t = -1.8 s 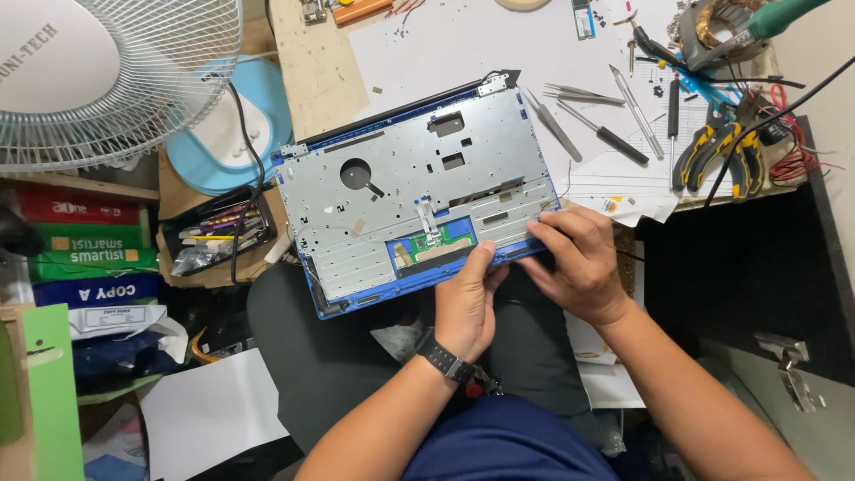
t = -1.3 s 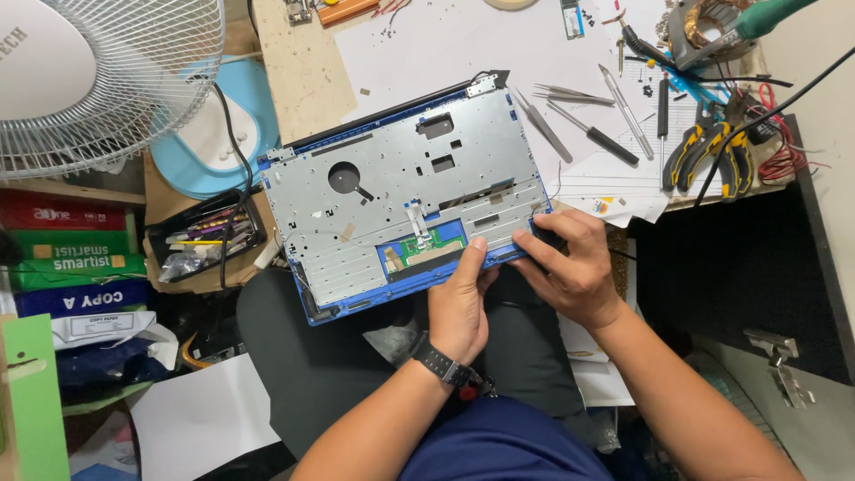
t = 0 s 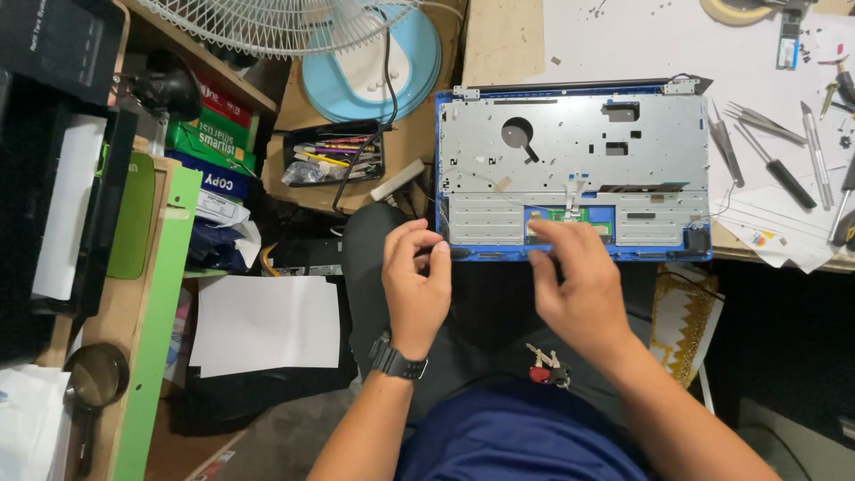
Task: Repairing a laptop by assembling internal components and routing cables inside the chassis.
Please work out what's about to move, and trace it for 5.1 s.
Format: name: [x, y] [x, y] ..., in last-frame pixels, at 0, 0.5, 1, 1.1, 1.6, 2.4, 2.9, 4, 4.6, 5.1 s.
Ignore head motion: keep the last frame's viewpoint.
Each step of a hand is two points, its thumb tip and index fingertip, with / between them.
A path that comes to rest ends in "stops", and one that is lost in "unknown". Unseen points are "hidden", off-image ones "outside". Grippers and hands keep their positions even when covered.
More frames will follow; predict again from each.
left hand: [440, 243]/[433, 231] [456, 229]/[450, 210] [451, 216]/[449, 213] [451, 214]/[449, 213] [454, 215]/[448, 217] [452, 214]/[447, 217] [452, 217]/[446, 215] [449, 215]/[444, 214] [444, 211]/[443, 212] [440, 211]/[439, 207]
right hand: [537, 254]/[534, 224] [551, 246]/[543, 212] [548, 244]/[540, 213] [547, 243]/[538, 214] [545, 242]/[538, 218] [544, 243]/[538, 218] [663, 215]/[652, 204] [697, 181]/[697, 172] [688, 176]/[689, 177] [679, 245]/[704, 229]

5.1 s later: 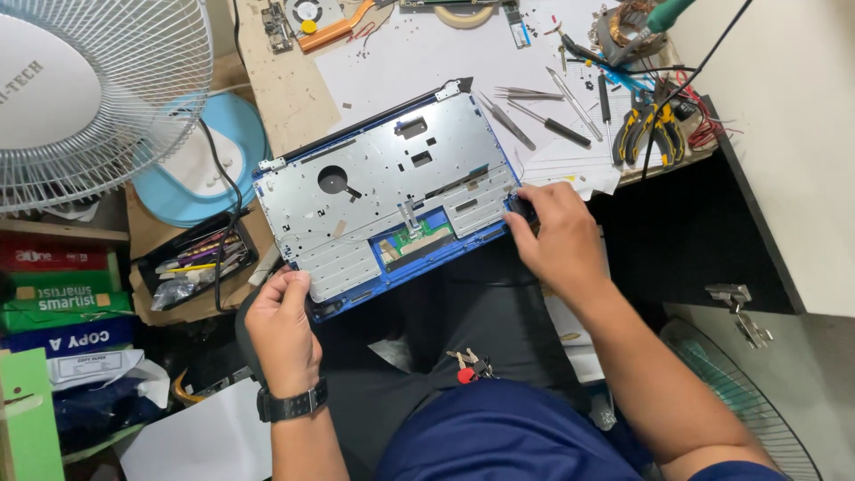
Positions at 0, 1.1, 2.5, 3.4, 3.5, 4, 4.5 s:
small black laptop speaker: [521, 207] [557, 161] [562, 144] stops
right hand: [509, 216]/[521, 194] [546, 159]/[554, 150] [495, 139]/[501, 136] [502, 140]/[498, 129] [500, 137]/[498, 128] [498, 135]/[493, 124] [503, 141]/[497, 133]

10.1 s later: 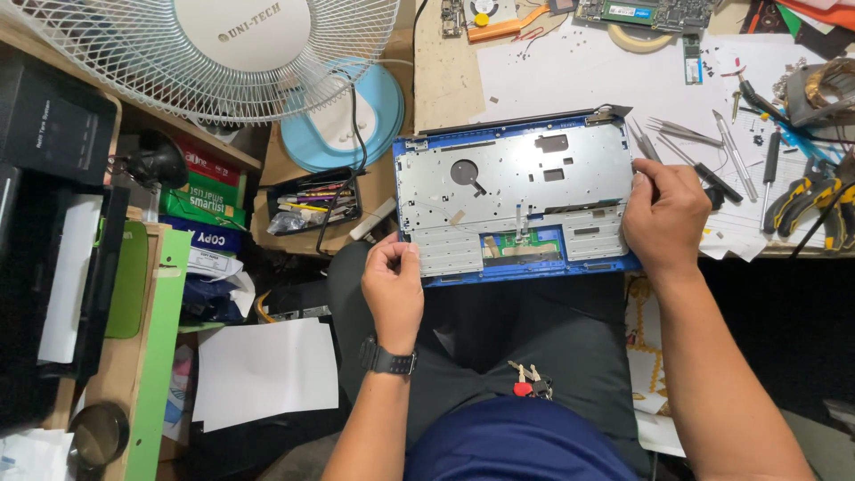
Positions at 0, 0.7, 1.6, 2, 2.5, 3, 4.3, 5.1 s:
left hand: [413, 246]/[413, 251] [413, 244]/[410, 248] [412, 243]/[408, 248] [431, 236]/[415, 232] [595, 126]/[596, 113] [589, 126]/[580, 129] [586, 128]/[576, 133] [553, 150]/[584, 136]
right hand: [642, 176]/[637, 165] [641, 176]/[637, 168] [639, 175]/[638, 164] [642, 180]/[639, 170] [642, 181]/[640, 171] [644, 185]/[643, 175] [639, 186]/[636, 177] [626, 158]/[613, 139]

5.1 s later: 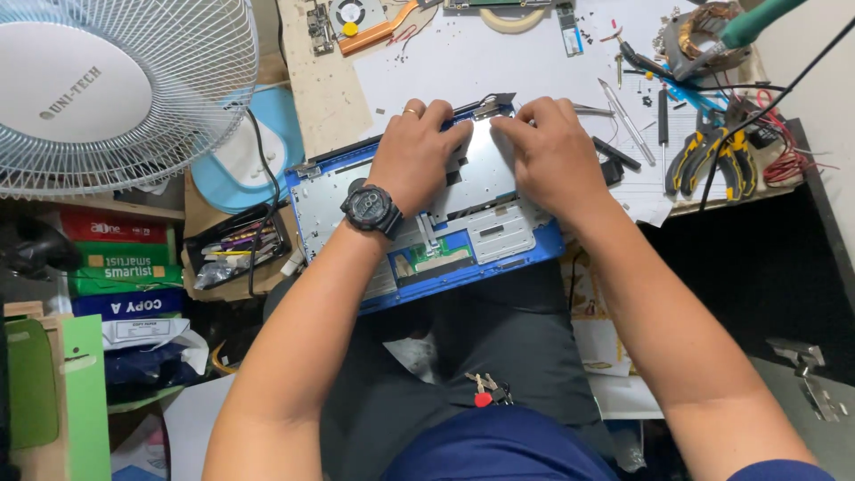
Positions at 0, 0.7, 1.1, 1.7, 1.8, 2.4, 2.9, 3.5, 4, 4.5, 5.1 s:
silver metal keyboard backplate: [425, 199] [420, 200] [420, 203] [429, 219] [428, 218] [429, 212] [422, 212] [426, 214] [420, 213] [411, 209] [413, 206]
left hand: [441, 149]/[467, 128] [448, 147]/[473, 121] [444, 150]/[472, 129] [490, 124]/[485, 124] [490, 126]/[484, 129] [485, 125]/[484, 128] [480, 126]/[481, 128] [485, 127]/[479, 129] [475, 128]/[475, 127] [486, 178]/[491, 174] [498, 202]/[498, 148]
right hand: [514, 142]/[495, 126] [522, 146]/[489, 120] [523, 115]/[510, 100] [535, 246]/[555, 213] [540, 243]/[550, 214] [548, 225]/[541, 199] [543, 233]/[541, 203] [543, 240]/[543, 210] [540, 246]/[544, 214] [536, 209]/[506, 178] [543, 165]/[521, 143]

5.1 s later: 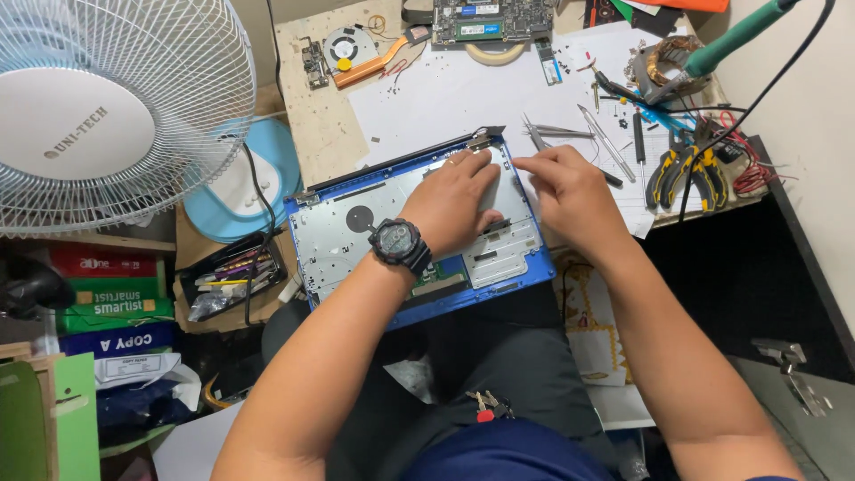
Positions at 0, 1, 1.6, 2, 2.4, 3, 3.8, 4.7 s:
left hand: [497, 218]/[495, 167] [488, 221]/[489, 177] [485, 219]/[505, 184] [488, 219]/[506, 185] [489, 248]/[501, 179] [490, 248]/[505, 179] [489, 250]/[503, 181] [506, 243]/[499, 187]
right hand: [538, 181]/[515, 162] [556, 255]/[516, 221] [551, 225]/[537, 208] [514, 212]/[529, 209] [538, 225]/[537, 215] [521, 257]/[514, 258] [524, 250]/[516, 253] [542, 243]/[539, 251]

